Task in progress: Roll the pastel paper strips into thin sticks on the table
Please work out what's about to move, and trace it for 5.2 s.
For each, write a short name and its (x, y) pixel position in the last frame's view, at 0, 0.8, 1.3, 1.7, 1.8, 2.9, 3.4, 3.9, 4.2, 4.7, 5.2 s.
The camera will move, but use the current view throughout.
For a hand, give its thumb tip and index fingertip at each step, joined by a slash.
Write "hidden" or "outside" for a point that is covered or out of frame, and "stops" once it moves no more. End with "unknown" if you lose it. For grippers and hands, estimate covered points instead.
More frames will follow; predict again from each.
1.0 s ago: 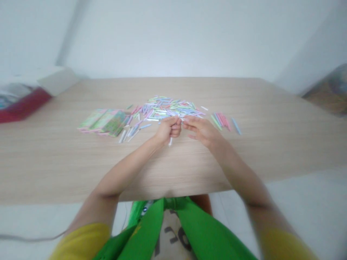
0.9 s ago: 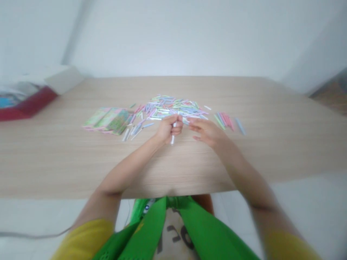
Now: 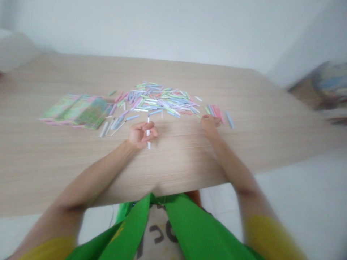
white pen-like stick: (149, 133) (151, 131) (156, 131) (127, 117) (125, 118) (128, 117) (158, 139) (155, 132) (152, 124) (144, 121) (152, 125)
left hand: (151, 121)/(144, 130) (155, 131)/(153, 140) (159, 133)/(156, 139) (127, 117)/(132, 121) (125, 117)/(129, 121) (128, 117)/(133, 122) (160, 140)/(159, 142) (155, 132)/(160, 128) (151, 127)/(156, 120) (143, 122)/(148, 122) (151, 126)/(155, 124)
right hand: (203, 120)/(204, 118) (198, 121)/(199, 119) (182, 132)/(181, 133) (155, 133)/(155, 133) (149, 134)/(150, 135) (167, 121)/(172, 121) unknown

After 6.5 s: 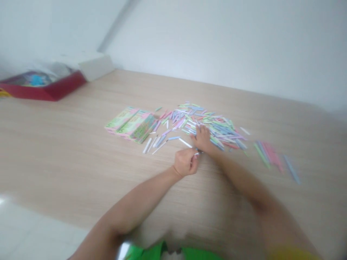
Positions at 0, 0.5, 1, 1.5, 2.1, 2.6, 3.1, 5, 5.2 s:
white pen-like stick: (196, 154) (195, 155) (193, 152) (191, 150) (190, 149) (188, 147) (190, 147) (189, 146) (193, 150)
left hand: (195, 156)/(199, 156) (194, 155)/(198, 157) (193, 154)/(195, 155) (191, 151)/(193, 153) (190, 151)/(193, 151) (187, 147)/(190, 147) (191, 150)/(193, 151) (191, 151)/(189, 148) (196, 150)/(191, 150)
right hand: (192, 133)/(197, 125) (185, 143)/(186, 132) (192, 133)/(190, 134) (206, 130)/(204, 132) (209, 124)/(206, 125) (200, 118)/(202, 118) (197, 118)/(197, 118) unknown

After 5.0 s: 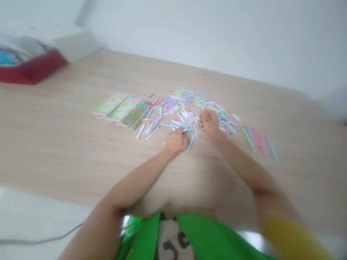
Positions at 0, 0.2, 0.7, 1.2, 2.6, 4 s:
white pen-like stick: (182, 132) (186, 135) (191, 144) (192, 146) stops
left hand: (184, 137)/(183, 134) (189, 135)/(184, 135) (195, 146)/(198, 140) (197, 149)/(201, 145) (198, 148)/(196, 148) (198, 148)/(193, 149)

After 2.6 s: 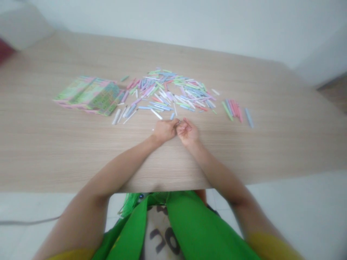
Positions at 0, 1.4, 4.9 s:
white pen-like stick: (171, 125) (171, 125) (134, 110)
left hand: (178, 125)/(177, 126) (176, 124)/(173, 126) (126, 104)/(139, 116)
right hand: (184, 119)/(188, 120) (176, 119)/(177, 122) (132, 113)/(131, 111)

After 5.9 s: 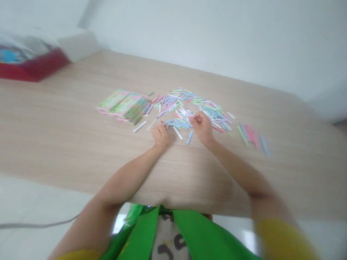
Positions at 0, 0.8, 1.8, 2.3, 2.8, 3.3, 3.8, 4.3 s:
white pen-like stick: (164, 126) (187, 145) (186, 148) (199, 155) (203, 158) (201, 165) (207, 160) (188, 158)
short white tapered tube: (189, 114) (203, 150) (198, 152) (208, 153) (210, 150) (216, 153) (218, 153) (188, 137)
left hand: (160, 121)/(165, 132) (194, 145)/(189, 148) (195, 149)/(191, 152) (202, 159)/(201, 141) unknown
right hand: (189, 117)/(193, 122) (207, 142)/(207, 151) (199, 150)/(201, 151) (204, 154)/(202, 154) (206, 149)/(206, 154) (210, 154)/(212, 159) (217, 152)/(213, 159) (193, 164)/(193, 158)

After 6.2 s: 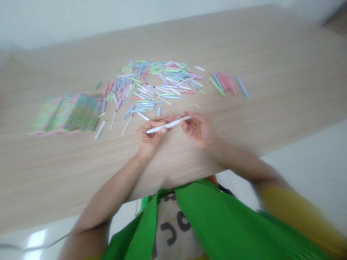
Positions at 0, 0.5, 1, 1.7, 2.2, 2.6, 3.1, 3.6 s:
white pen-like stick: (170, 125) (177, 126) (176, 124) (178, 127) (179, 131) (177, 128) (180, 125) (183, 120)
short white tapered tube: (154, 130) (167, 132) (165, 129) (168, 130) (171, 138) (166, 133) (169, 133) (171, 128)
left hand: (168, 129)/(166, 126) (167, 129)/(169, 138) unknown
right hand: (185, 111)/(185, 114) (182, 113)/(186, 120) (182, 115)/(183, 119) (176, 119)/(186, 125) (174, 120)/(186, 125) (173, 117)/(186, 122) (166, 129)/(170, 132) (172, 122)/(176, 126)

